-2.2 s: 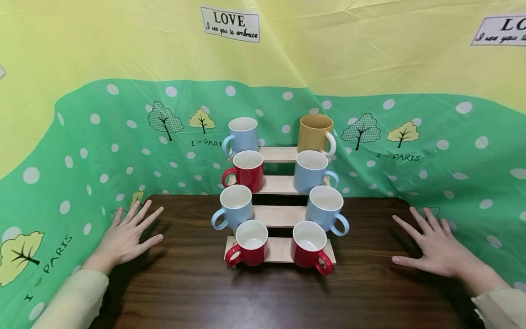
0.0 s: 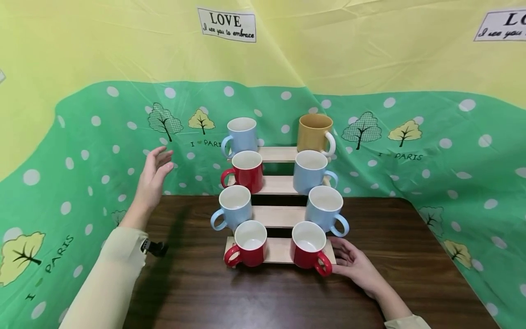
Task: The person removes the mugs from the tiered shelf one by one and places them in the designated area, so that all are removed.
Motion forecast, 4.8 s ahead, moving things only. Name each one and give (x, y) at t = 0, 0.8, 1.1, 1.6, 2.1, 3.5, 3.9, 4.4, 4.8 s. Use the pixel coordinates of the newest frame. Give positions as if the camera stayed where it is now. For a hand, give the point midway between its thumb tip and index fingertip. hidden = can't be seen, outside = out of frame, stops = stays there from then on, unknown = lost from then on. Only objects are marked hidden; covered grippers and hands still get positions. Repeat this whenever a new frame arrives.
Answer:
light blue mug: (242, 134) (242, 134) (242, 134) (243, 135) (238, 131) (192, 146) (192, 162) (192, 178) (196, 189)
left hand: (174, 153) (225, 118) (240, 120) (251, 126) (246, 121) (200, 136) (200, 155) (200, 171) (203, 181)

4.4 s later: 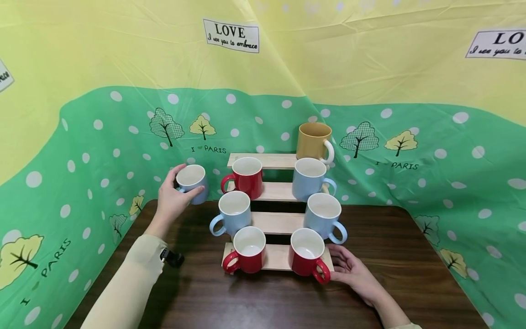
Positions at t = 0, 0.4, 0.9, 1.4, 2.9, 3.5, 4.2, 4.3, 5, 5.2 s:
light blue mug: (192, 183) (196, 193) (197, 201) (200, 206) stops
left hand: (200, 176) (203, 186) (205, 195) (207, 200) (206, 201) (207, 206) (221, 234) (224, 238) (232, 254) (234, 255)

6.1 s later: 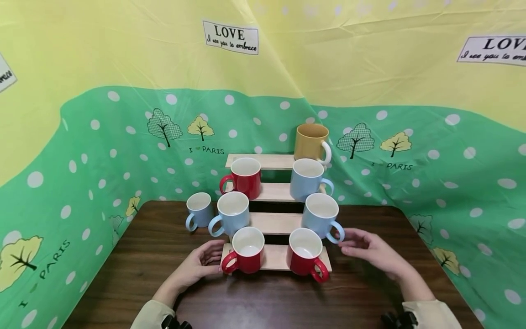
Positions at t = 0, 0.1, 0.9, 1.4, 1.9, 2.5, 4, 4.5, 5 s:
mustard mug with white handle: (311, 143) (311, 143) (311, 143) (311, 143) (310, 142) hidden (341, 132) (356, 149) (364, 168)
right hand: (350, 242) (353, 233) (352, 150) (330, 131) (321, 132) unknown

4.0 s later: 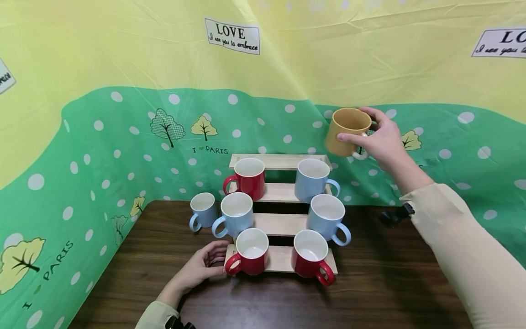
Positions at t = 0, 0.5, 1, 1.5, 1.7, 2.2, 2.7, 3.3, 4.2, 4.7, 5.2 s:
mustard mug with white handle: (348, 132) (364, 149) (373, 168) (367, 189) (363, 195) (357, 205) (352, 210) (352, 210) (357, 215) stops
right hand: (358, 119) (374, 137) (384, 158) (377, 181) (373, 188) (366, 199) (360, 205) (360, 206) (363, 193) (366, 173) (350, 165)

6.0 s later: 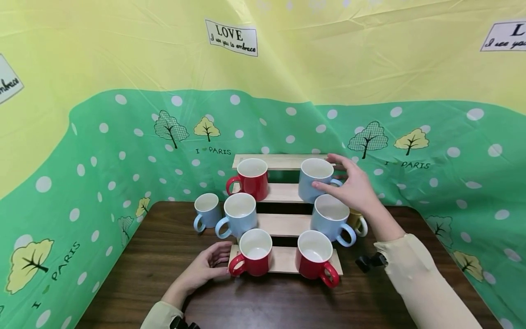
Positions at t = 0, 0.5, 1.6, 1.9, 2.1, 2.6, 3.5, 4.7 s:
light blue mug: (316, 179) (316, 179) (316, 178) (316, 178) (316, 176) (316, 175) (321, 164) (345, 159)
right hand: (331, 169) (327, 170) (325, 170) (326, 170) (326, 169) (327, 166) (331, 157) (357, 151)

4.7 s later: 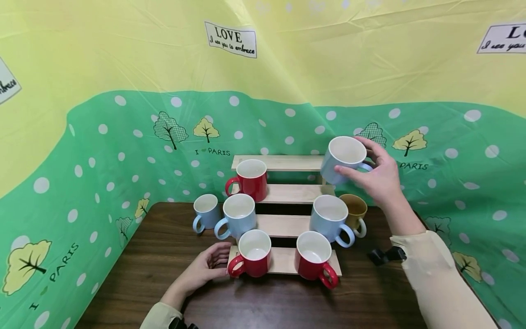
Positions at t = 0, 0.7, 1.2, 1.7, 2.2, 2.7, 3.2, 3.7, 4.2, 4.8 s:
light blue mug: (344, 160) (364, 170) (376, 173) (387, 176) (396, 183) (393, 194) (388, 202) (386, 209) (384, 213) (383, 214)
right hand: (355, 152) (377, 162) (390, 164) (402, 167) (410, 174) (408, 185) (404, 195) (402, 203) (399, 207) (398, 209)

